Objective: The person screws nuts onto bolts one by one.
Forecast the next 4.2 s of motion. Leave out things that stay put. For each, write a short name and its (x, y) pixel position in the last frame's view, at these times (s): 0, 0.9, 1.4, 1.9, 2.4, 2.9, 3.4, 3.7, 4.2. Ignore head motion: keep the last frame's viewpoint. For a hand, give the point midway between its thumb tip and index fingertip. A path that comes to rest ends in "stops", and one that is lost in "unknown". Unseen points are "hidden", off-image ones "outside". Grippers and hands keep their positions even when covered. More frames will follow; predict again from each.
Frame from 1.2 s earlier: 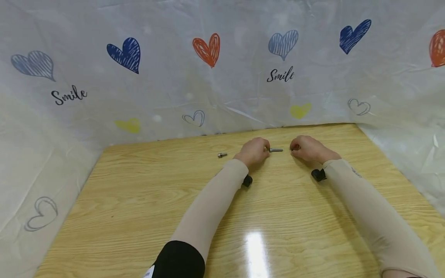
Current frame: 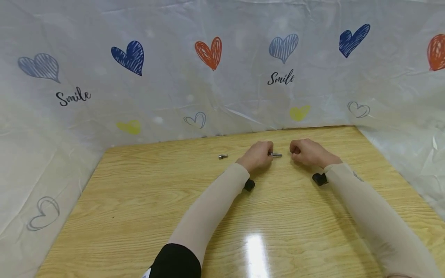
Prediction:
long silver bolt: (275, 155) (265, 155) (255, 158) (246, 159) (238, 160) (232, 161) (227, 164) stops
small silver nut: (291, 154) (282, 155) (273, 156) (261, 158) (248, 159) (241, 161) (236, 163) stops
left hand: (257, 155) (247, 155) (236, 159) (228, 160) (218, 161) (213, 163) (208, 166) (206, 167) (206, 170)
right hand: (277, 154) (267, 154) (258, 158) (247, 160) (235, 161) (227, 163) (221, 165) stops

